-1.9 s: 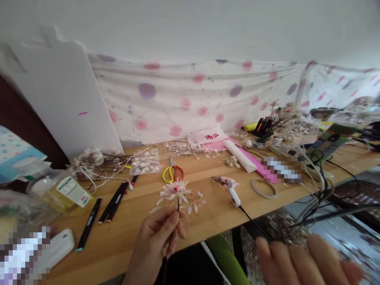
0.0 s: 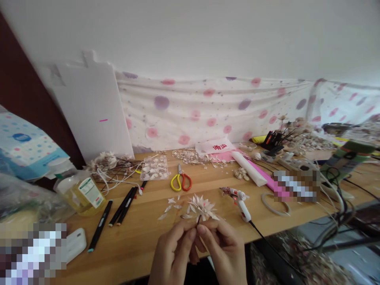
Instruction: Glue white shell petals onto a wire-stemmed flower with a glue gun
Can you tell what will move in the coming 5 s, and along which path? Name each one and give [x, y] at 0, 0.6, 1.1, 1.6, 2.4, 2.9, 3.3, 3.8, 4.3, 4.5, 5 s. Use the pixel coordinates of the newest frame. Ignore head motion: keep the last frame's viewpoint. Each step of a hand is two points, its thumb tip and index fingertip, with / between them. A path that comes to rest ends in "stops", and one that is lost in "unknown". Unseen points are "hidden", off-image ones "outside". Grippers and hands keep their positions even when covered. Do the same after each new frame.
wire-stemmed white shell flower: [200, 215] [189, 211] [148, 204] [157, 207] [149, 206] [155, 205] [179, 211] [140, 201] [145, 207] [157, 210] [153, 210]
left hand: [198, 227]/[203, 243] [189, 225]/[198, 243] [162, 213]/[161, 228] [182, 221]/[179, 218] [173, 217]/[166, 233] [169, 205]/[176, 222] [201, 219]/[199, 226] [166, 202]/[171, 208] [177, 211]/[171, 220] [185, 217]/[179, 225] [183, 228]/[169, 237]
right hand: [199, 227]/[198, 242] [191, 225]/[198, 244] [216, 217]/[209, 224] [219, 211]/[216, 226] [211, 210]/[197, 205] [235, 193]/[231, 194] [244, 198]/[222, 185] [238, 198]/[208, 186] [224, 199]/[191, 210] [213, 206]/[181, 217] [212, 228]/[220, 233]

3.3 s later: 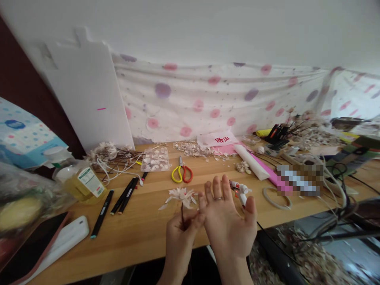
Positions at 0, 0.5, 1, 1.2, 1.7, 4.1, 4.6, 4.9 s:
wire-stemmed white shell flower: [181, 203] [141, 192] [146, 198] [158, 202] [154, 201] [166, 198] [173, 199] [176, 200]
left hand: [203, 212]/[201, 218] [168, 194]/[173, 200] [179, 203]/[172, 212] [187, 210]/[181, 218] [184, 220]/[171, 228] [168, 206]/[175, 215] [176, 210]/[184, 217] [179, 213]/[188, 222]
right hand: [250, 192]/[227, 178] [244, 192]/[212, 179] [229, 193]/[193, 203] [218, 200]/[184, 210] [215, 220]/[222, 226] unknown

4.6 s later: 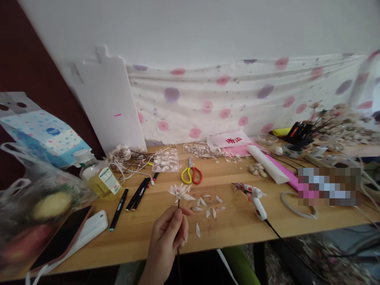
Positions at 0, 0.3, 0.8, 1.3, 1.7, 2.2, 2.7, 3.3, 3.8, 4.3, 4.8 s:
wire-stemmed white shell flower: [180, 199] [182, 200] [174, 190] [170, 183] [172, 182] [170, 181] [172, 181] [178, 179] [181, 178] stops
left hand: [182, 209]/[191, 217] [185, 212]/[194, 221] [180, 201]/[184, 200] [175, 189]/[178, 191] [177, 187]/[178, 192] [175, 186]/[174, 192] [176, 187]/[177, 191] [182, 184]/[185, 185] [183, 184]/[184, 187] [183, 184]/[185, 188] [184, 184]/[185, 184]

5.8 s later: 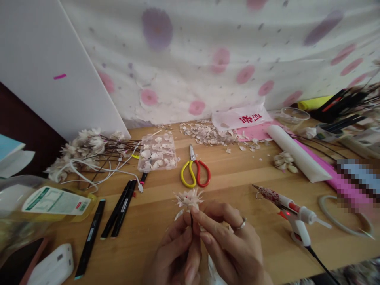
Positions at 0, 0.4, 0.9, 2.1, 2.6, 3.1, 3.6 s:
wire-stemmed white shell flower: [190, 205] [190, 203] [192, 201] [215, 210] [233, 214] [214, 205] [211, 194]
right hand: [204, 229]/[191, 210] [209, 237]/[194, 209] [211, 245]/[191, 211] [249, 280]/[214, 218] outside/[228, 222] [255, 268]/[227, 223] [237, 213]/[241, 221]

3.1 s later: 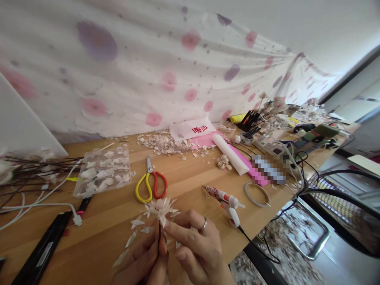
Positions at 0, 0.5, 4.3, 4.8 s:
wire-stemmed white shell flower: [160, 214] [153, 204] [146, 215] [147, 217]
white and red glue gun: [227, 200] [227, 200] hidden [198, 250]
left hand: [160, 241]/[164, 232] [151, 228]/[158, 231] [149, 234]/[156, 242] [148, 232]/[160, 246]
right hand: [176, 262]/[159, 229] [178, 216]/[177, 222] unknown

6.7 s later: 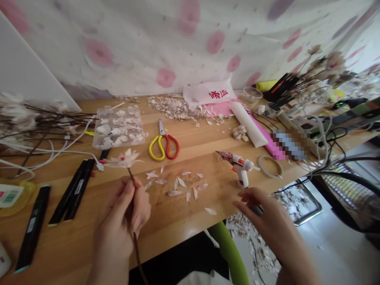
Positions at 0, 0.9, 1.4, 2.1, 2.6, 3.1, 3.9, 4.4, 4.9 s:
wire-stemmed white shell flower: [127, 168] [97, 167] [107, 163] [111, 168] [129, 173] [141, 174] [152, 169] [164, 168] [160, 171]
white shell petal: [210, 211] [205, 190] [189, 182] [162, 169] [145, 185] [153, 196] [151, 173] [157, 166] [147, 169]
left hand: [136, 180]/[143, 188] [110, 183]/[116, 187] [118, 177]/[121, 185] [119, 178]/[126, 187] [156, 185]/[155, 189] [168, 191]/[165, 200] [158, 178]/[166, 194] [171, 179]/[182, 195] [166, 183]/[176, 197]
right hand: [234, 199]/[239, 199] [209, 192]/[212, 198] [178, 180]/[173, 183] [172, 171]/[179, 174] [158, 194]/[165, 188] [158, 206]/[167, 207] [170, 175]/[172, 175] [177, 162]/[174, 165] [174, 165]/[170, 167]

